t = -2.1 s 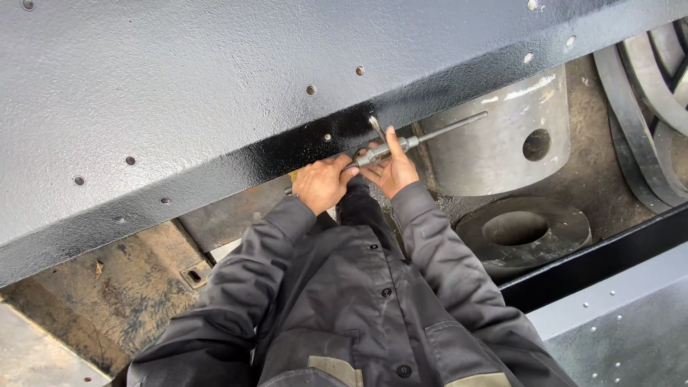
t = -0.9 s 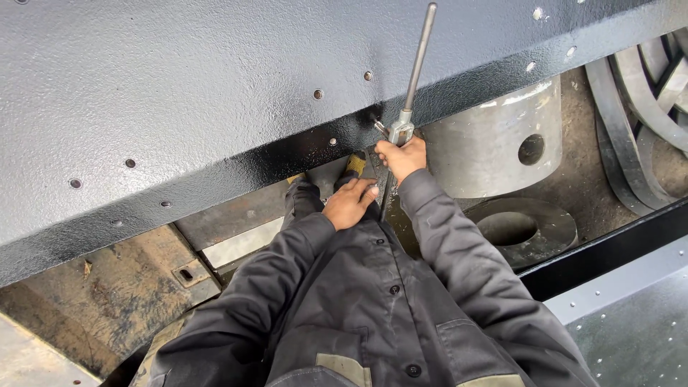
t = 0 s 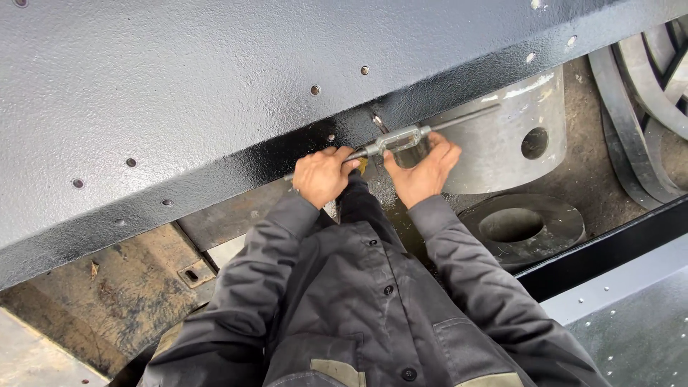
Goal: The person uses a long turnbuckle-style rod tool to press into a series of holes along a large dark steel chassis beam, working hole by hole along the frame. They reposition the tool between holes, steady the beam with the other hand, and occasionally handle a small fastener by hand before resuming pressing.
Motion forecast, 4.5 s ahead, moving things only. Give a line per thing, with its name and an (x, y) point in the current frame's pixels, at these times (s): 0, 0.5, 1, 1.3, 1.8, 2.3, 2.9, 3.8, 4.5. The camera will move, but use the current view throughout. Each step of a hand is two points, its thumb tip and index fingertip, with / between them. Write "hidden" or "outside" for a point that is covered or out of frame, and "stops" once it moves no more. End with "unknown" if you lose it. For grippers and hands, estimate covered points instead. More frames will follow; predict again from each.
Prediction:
long steel tap wrench: (398, 141) (412, 137) (407, 142) (406, 134) (411, 149) (409, 137) (402, 137) (400, 138) (413, 128)
left hand: (361, 159)/(352, 153) (381, 145)/(372, 125) (351, 126)/(342, 103) (247, 139)/(235, 136) (281, 210)/(276, 211) (291, 202)/(287, 200) (291, 202)/(287, 199) (287, 207)/(283, 206) (293, 188)/(290, 187)
right hand: (387, 136)/(405, 133) (405, 129)/(397, 137) (419, 188)/(436, 181) (326, 120)/(330, 94) (335, 143)/(323, 136) (405, 177)/(392, 193) (467, 116)/(479, 128) (341, 189)/(342, 199) (438, 171)/(437, 170)

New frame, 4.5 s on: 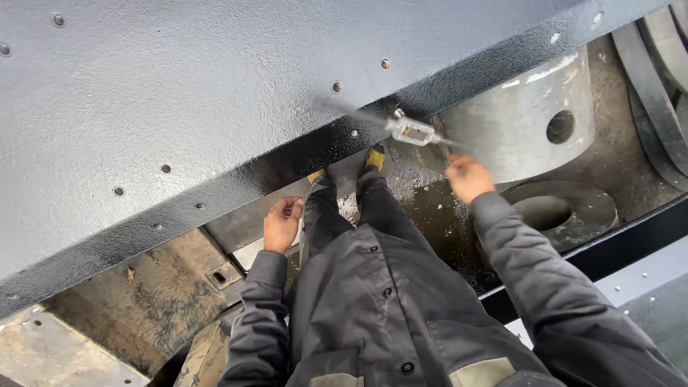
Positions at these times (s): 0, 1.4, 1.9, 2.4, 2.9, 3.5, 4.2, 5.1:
long steel tap wrench: (413, 132) (389, 128) (418, 121) (398, 137) (378, 153) (402, 154) (463, 189) (465, 157)
left hand: (301, 202)/(298, 201) (305, 193)/(301, 193) (435, 100)/(448, 85) (451, 86)/(467, 84) (346, 80)/(346, 67) (344, 223)/(334, 217) (410, 191)/(412, 187) (389, 192)/(387, 192)
right hand: (441, 173)/(441, 172) (390, 141)/(391, 120) (402, 129)/(392, 117) (372, 154)/(373, 118) (369, 191)/(375, 195) (385, 151)/(392, 139) (441, 196)/(434, 185) (454, 178)/(438, 148)

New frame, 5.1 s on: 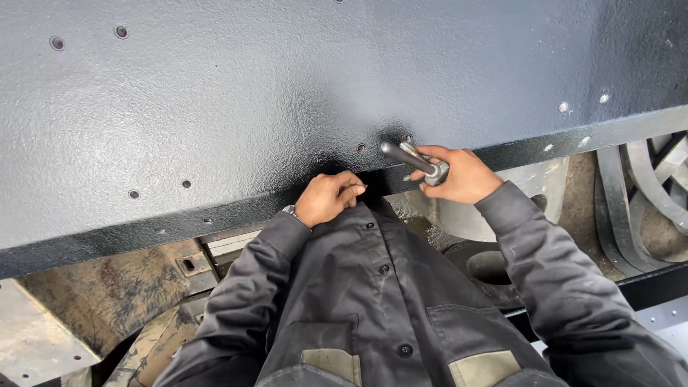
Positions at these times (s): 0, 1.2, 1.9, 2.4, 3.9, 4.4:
long steel tap wrench: (435, 172) (440, 166) (446, 157) (448, 161) (422, 148) (411, 142)
left hand: (360, 189)/(359, 189) (315, 162)/(307, 172) (414, 209)/(410, 207) (415, 203)/(415, 211) (304, 135)/(291, 126) (260, 216)/(259, 218)
right hand: (422, 189)/(414, 159) (446, 175)/(424, 149) (428, 151)/(428, 154) (457, 166)/(442, 133) (377, 237)/(366, 218) (405, 210)/(403, 217)

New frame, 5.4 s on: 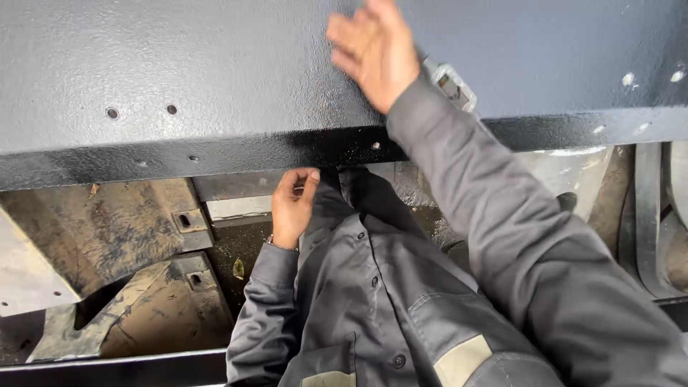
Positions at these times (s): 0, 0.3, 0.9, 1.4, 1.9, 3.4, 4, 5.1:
long steel tap wrench: (451, 88) (450, 98) (420, 92) (445, 103) (452, 108) (454, 94) (549, 53) (516, 7)
left hand: (314, 174)/(312, 173) (317, 182)/(315, 182) (311, 182)/(309, 182) (302, 184)/(300, 184) (298, 176)/(296, 177) (344, 155)/(342, 154) (384, 110)/(377, 109) (381, 107)/(377, 110)
right hand: (379, 1)/(355, 10) (441, 27)/(460, 33) (351, 26)/(324, 32) (511, 119)/(534, 115) (492, 145)/(505, 127) (455, 114)/(464, 82) (553, 47)/(551, 39) (510, 4)/(510, 3)

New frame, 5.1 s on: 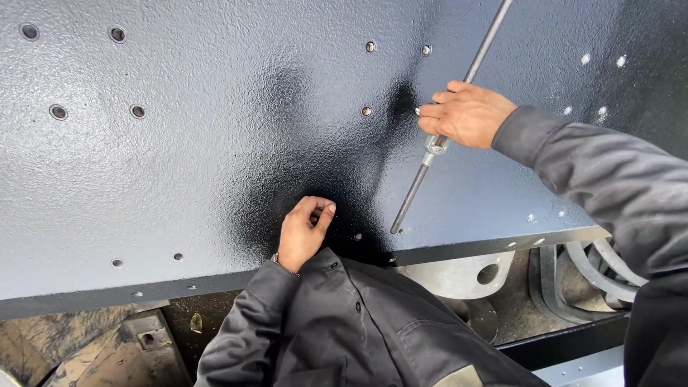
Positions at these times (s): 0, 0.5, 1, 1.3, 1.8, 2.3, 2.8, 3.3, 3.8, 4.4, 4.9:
long steel tap wrench: (443, 131) (448, 142) (458, 122) (455, 120) (440, 121) (440, 125) (446, 126) (435, 120) (402, 113) (395, 120) (390, 110)
left hand: (333, 208)/(330, 207) (333, 205)/(331, 205) (333, 204)/(330, 205) (342, 204)/(339, 203) (437, 225)/(426, 202) (434, 227)/(431, 214) (403, 206)/(411, 199) (351, 90)/(325, 58) (385, 231)/(405, 217) (496, 131)/(498, 101) (286, 102)/(265, 71)
right hand: (439, 129)/(438, 127) (451, 141)/(438, 127) (437, 126)/(438, 127) (433, 120)/(434, 123) (434, 131)/(439, 127) (433, 137)/(430, 129) (421, 118)/(426, 121) (491, 136)/(497, 150) (432, 256)/(429, 253) (485, 189)/(504, 182) (483, 189)/(504, 183)

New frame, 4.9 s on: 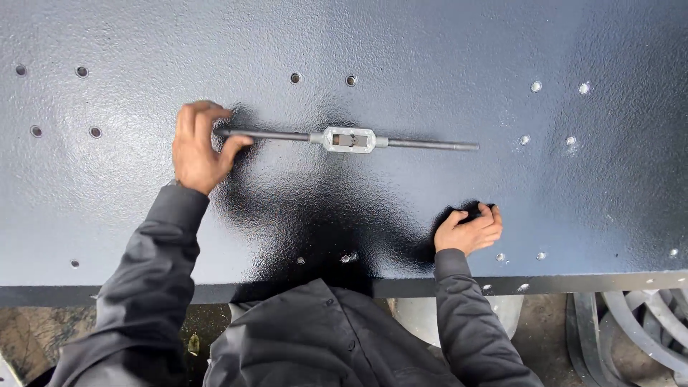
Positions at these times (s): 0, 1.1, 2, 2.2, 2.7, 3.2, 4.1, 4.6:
long steel tap wrench: (349, 140) hidden hidden (353, 132) (353, 143) (361, 129) (349, 142) (363, 150)

